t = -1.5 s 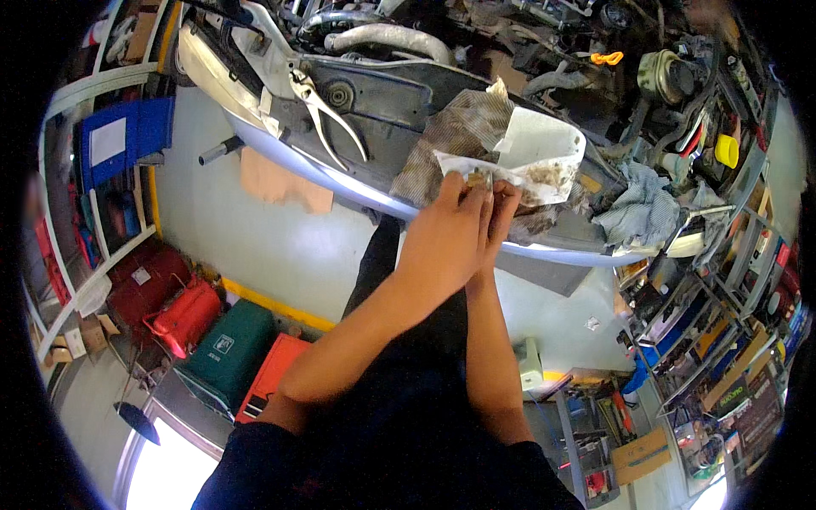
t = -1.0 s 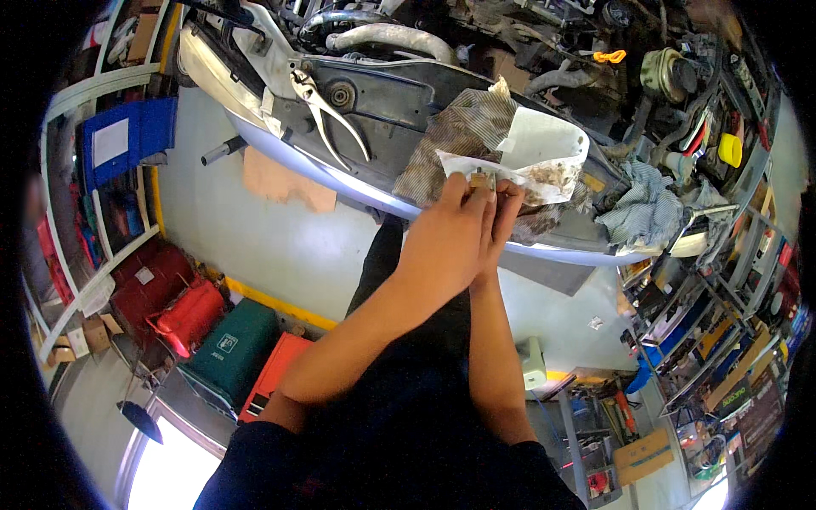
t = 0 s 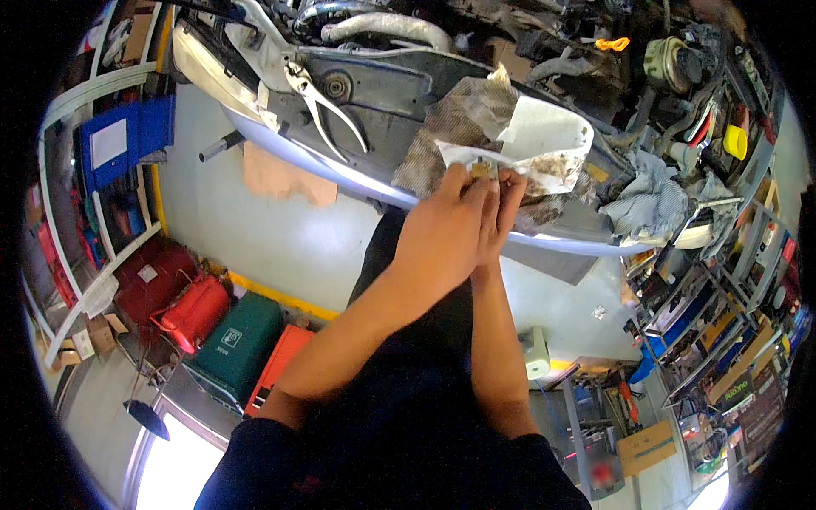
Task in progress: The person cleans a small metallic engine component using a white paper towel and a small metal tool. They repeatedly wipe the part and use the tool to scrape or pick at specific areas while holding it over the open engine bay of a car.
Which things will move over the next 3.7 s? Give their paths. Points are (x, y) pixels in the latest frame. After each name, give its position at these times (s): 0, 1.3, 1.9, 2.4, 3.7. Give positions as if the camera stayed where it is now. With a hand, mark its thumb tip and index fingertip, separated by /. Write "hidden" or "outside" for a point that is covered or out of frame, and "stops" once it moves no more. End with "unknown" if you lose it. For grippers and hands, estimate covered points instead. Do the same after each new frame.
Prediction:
small metal engine component: (485, 170) (488, 174) (495, 255) (479, 312) (459, 486)
small yellow-handled screwdriver: hidden (443, 178) (451, 225) (356, 253) (306, 413)
left hand: (477, 211)/(483, 181) (463, 195)/(459, 174) (490, 278)/(481, 252) (444, 299)/(432, 311) (404, 464)/(372, 456)
right hand: (495, 185)/(492, 179) (498, 182)/(499, 173) (503, 269)/(503, 252) (515, 314)/(502, 292) (506, 491)/(510, 502)

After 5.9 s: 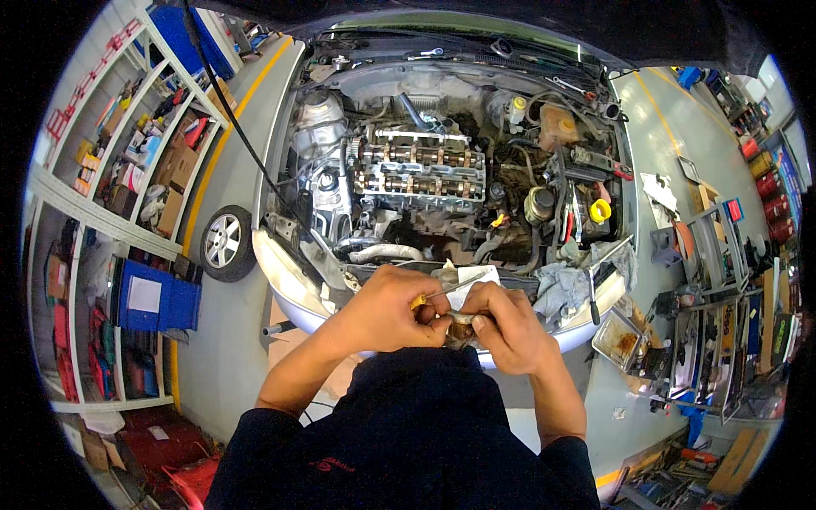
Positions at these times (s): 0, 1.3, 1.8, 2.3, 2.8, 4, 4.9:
small yellow-handled screwdriver: (426, 298) (428, 297) (427, 301) (428, 301) (420, 296) (429, 301) (432, 338)
left hand: (444, 326)/(433, 313) (444, 322)/(434, 309) (441, 323)/(434, 311) (443, 325)/(434, 312) (429, 315)/(425, 308) (449, 327)/(436, 316) (435, 331)/(447, 319)

